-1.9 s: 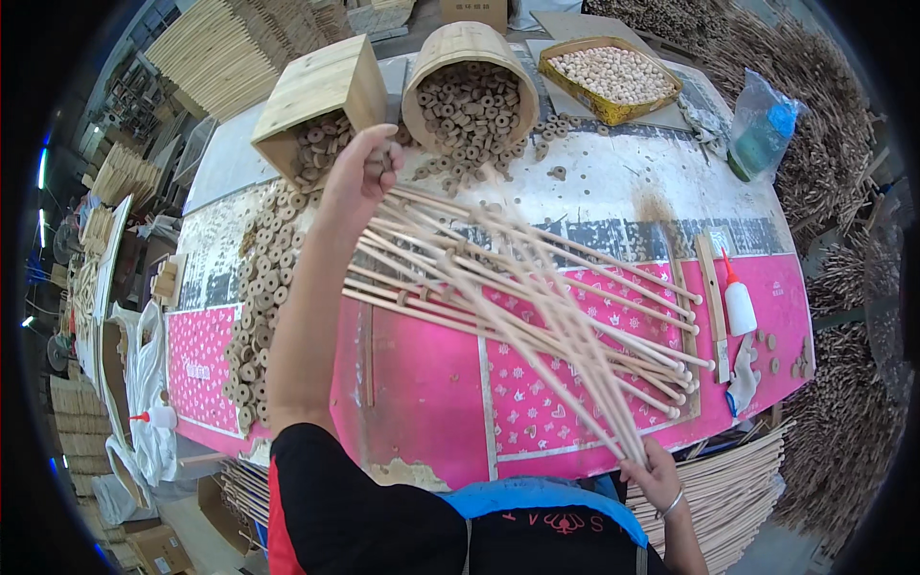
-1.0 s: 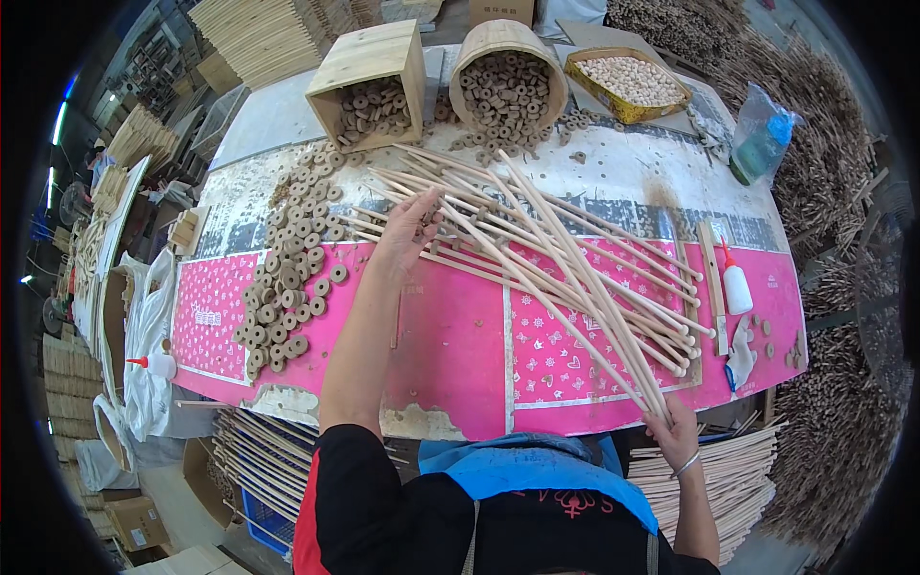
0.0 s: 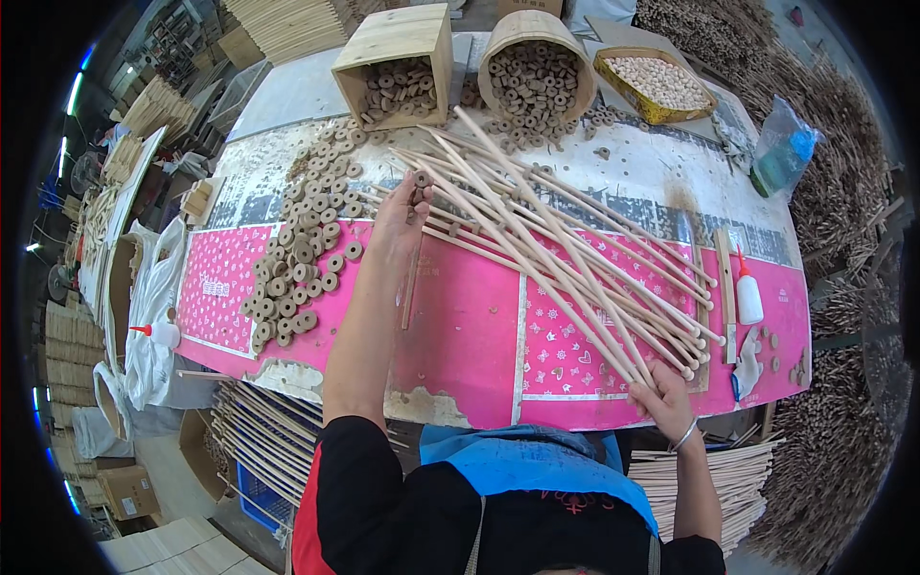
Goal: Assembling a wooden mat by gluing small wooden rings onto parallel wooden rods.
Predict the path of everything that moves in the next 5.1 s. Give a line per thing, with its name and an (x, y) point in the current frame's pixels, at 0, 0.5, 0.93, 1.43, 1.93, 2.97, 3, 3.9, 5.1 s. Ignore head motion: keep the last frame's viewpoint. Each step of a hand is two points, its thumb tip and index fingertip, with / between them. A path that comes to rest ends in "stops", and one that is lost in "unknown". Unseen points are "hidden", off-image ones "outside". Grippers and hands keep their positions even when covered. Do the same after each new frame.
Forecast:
small bunch of ball-tipped wooden rods: (549, 259) (545, 254) (578, 192) (542, 276) (537, 277) (570, 222) (564, 229) (543, 307) hidden
large set of ball-tipped wooden rods: (553, 244) (553, 244) (553, 244) (553, 244) (553, 244) (553, 244) (553, 244) (553, 244) (575, 262)
handful of small wooden rings: (418, 193) (443, 216) (424, 217) (397, 215) (411, 206) (440, 222) (428, 221) (396, 197) hidden
left hand: (408, 171)/(425, 170) (460, 184)/(463, 195) (431, 188)/(436, 180) (391, 181)/(407, 170) (406, 175)/(425, 167) (424, 174)/(472, 180) (400, 173)/(450, 174) (382, 174)/(397, 163) (585, 212)/(588, 188)
right hand: (634, 385)/(635, 383) (630, 362)/(637, 351) (645, 308)/(647, 292) (629, 375)/(628, 370) (625, 365)/(622, 360) (651, 293)/(648, 283) (651, 306)/(649, 294) (624, 380)/(620, 365) (602, 302)/(595, 273)

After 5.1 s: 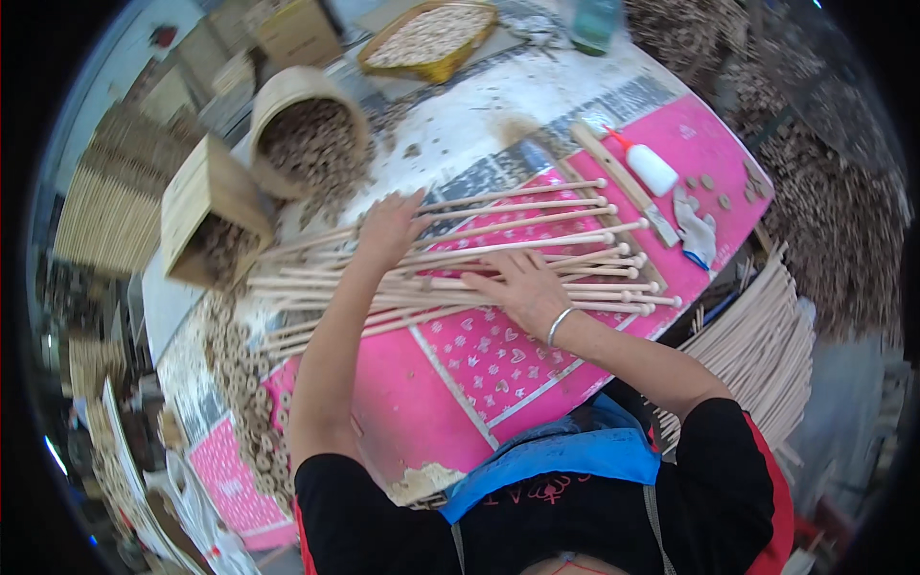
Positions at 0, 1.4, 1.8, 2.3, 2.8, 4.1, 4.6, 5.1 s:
large set of ball-tipped wooden rods: (453, 273) (443, 243) (463, 254) (476, 260) (488, 287) (471, 299) (466, 289) (457, 305)
left hand: (430, 221)/(420, 195) (390, 255)/(386, 238) (379, 263)/(384, 246) (386, 275)/(393, 248) (373, 235)/(384, 211) (366, 233)/(385, 210) (380, 256)/(386, 219) (400, 310)/(401, 276)
right hand: (500, 293)/(471, 274) (490, 256)/(465, 250) (479, 260)/(474, 239) (476, 271)/(489, 269) (534, 316)/(539, 309) (512, 284)/(496, 277) (499, 227)/(493, 224) (514, 232)/(512, 228)

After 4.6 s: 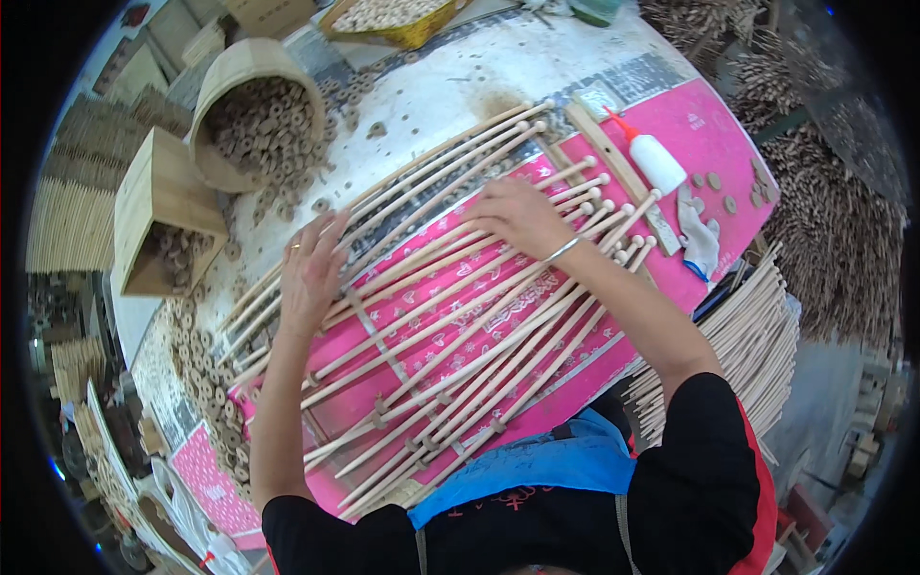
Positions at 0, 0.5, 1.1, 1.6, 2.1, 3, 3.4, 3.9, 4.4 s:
large set of ball-tipped wooden rods: (438, 295) (429, 315) (450, 287) (452, 272) (456, 269) (457, 286) (459, 278) (460, 283) (452, 284)
left hand: (341, 258)/(345, 216) (365, 319)/(364, 283) (314, 303)/(319, 271) (310, 307)/(317, 278) (327, 299)/(333, 274) (319, 295)/(320, 249) (323, 302)/(332, 267) (329, 295)/(335, 260) (317, 244)/(324, 208)
right hand: (477, 222)/(470, 217) (494, 229)/(492, 223) (466, 178)/(449, 167) (506, 172)/(498, 157) (589, 128)/(580, 116) (509, 251)/(490, 233) (529, 213)/(518, 204) (582, 189)/(583, 181) (580, 215)/(582, 210)

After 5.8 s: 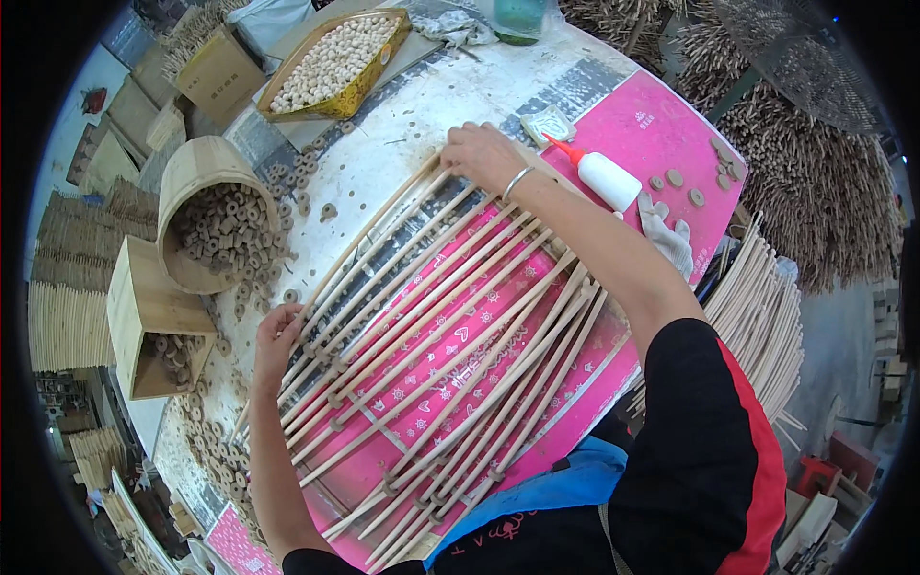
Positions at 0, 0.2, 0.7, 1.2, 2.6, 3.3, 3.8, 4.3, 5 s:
large set of ball-tipped wooden rods: (424, 331) (425, 332) (428, 330) (432, 357) (441, 346) (444, 364) (441, 353) (447, 346) (447, 344)
left hand: (299, 322)/(304, 311) (301, 322)/(304, 310) (332, 307)/(338, 288) (395, 426)/(393, 397) (382, 408)/(391, 387) (396, 424)/(401, 395) (400, 412)/(412, 375) (454, 397)/(453, 360) (437, 400)/(450, 371)
right hand: (453, 175)/(451, 171) (454, 193)/(457, 193) (536, 171)/(530, 166) (551, 363)/(541, 348) (536, 287)/(537, 277) (599, 267)/(582, 254) (608, 280)/(599, 274) (587, 288)/(577, 284) (606, 278)/(600, 270)

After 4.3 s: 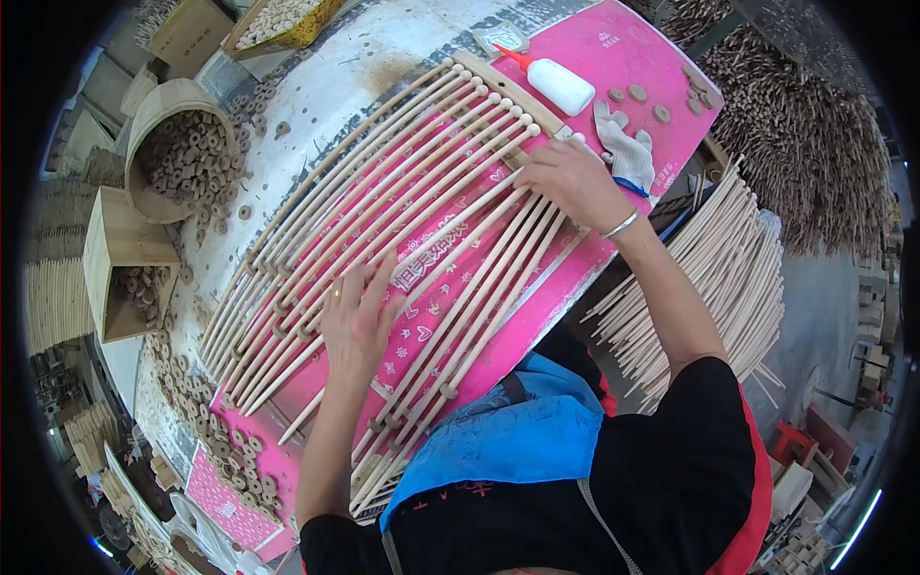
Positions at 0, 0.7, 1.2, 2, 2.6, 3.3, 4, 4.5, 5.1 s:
large set of ball-tipped wooden rods: (385, 244) (386, 242) (389, 249) (390, 246) (390, 245) (409, 185) (391, 234) (395, 229) (399, 233)
left hand: (394, 299)/(390, 258) (379, 306)/(392, 274) (376, 388)/(380, 352) (363, 354)/(347, 316) (369, 335)/(354, 294) (402, 346)/(412, 317) (418, 324)/(429, 304) (416, 299)/(431, 274) (420, 285)/(433, 258)
right hand: (535, 189)/(525, 184) (557, 180)/(550, 171) (550, 174)/(548, 167) (557, 177)/(559, 172) (573, 215)/(558, 194) (536, 207)/(544, 188) (554, 225)/(554, 215) (566, 191)/(564, 180) (592, 179)/(590, 168)

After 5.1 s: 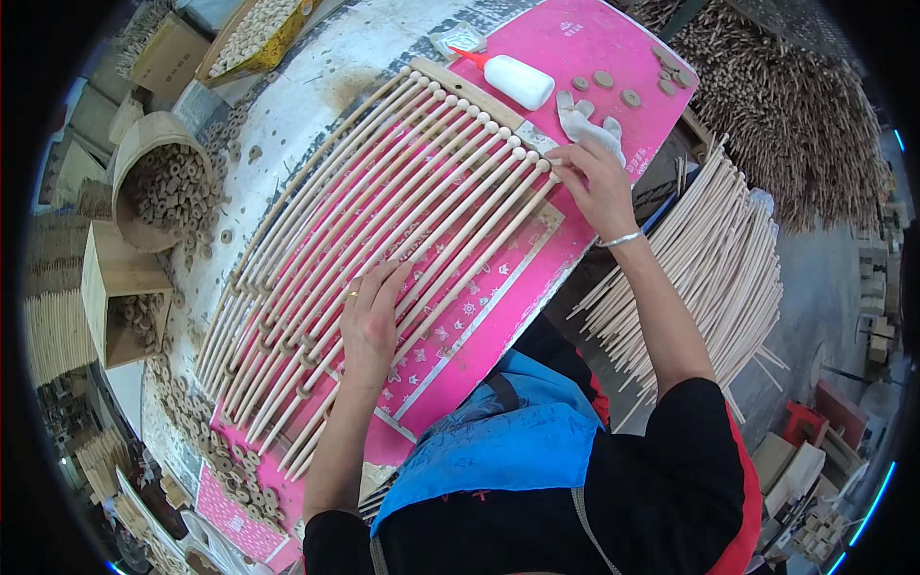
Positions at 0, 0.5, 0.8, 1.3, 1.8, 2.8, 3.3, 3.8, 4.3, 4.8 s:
white glue bottle with red nozzle: (516, 81) (516, 81) (516, 81) (516, 81) (516, 81) (506, 69) (443, 77) (440, 80) (444, 89) (455, 94)
left hand: (392, 295)/(402, 267) (426, 337)/(408, 288) (406, 338)/(391, 295) (409, 344)/(390, 310) (431, 391)/(411, 366) (315, 197)/(288, 177) stops
right hand: (558, 172)/(555, 161) (549, 188)/(549, 168) (517, 287)/(498, 280) outside outside (507, 89)/(526, 60) (456, 89)/(461, 56) (449, 87)/(455, 61) (451, 92)/(463, 71) (461, 97)/(473, 76)

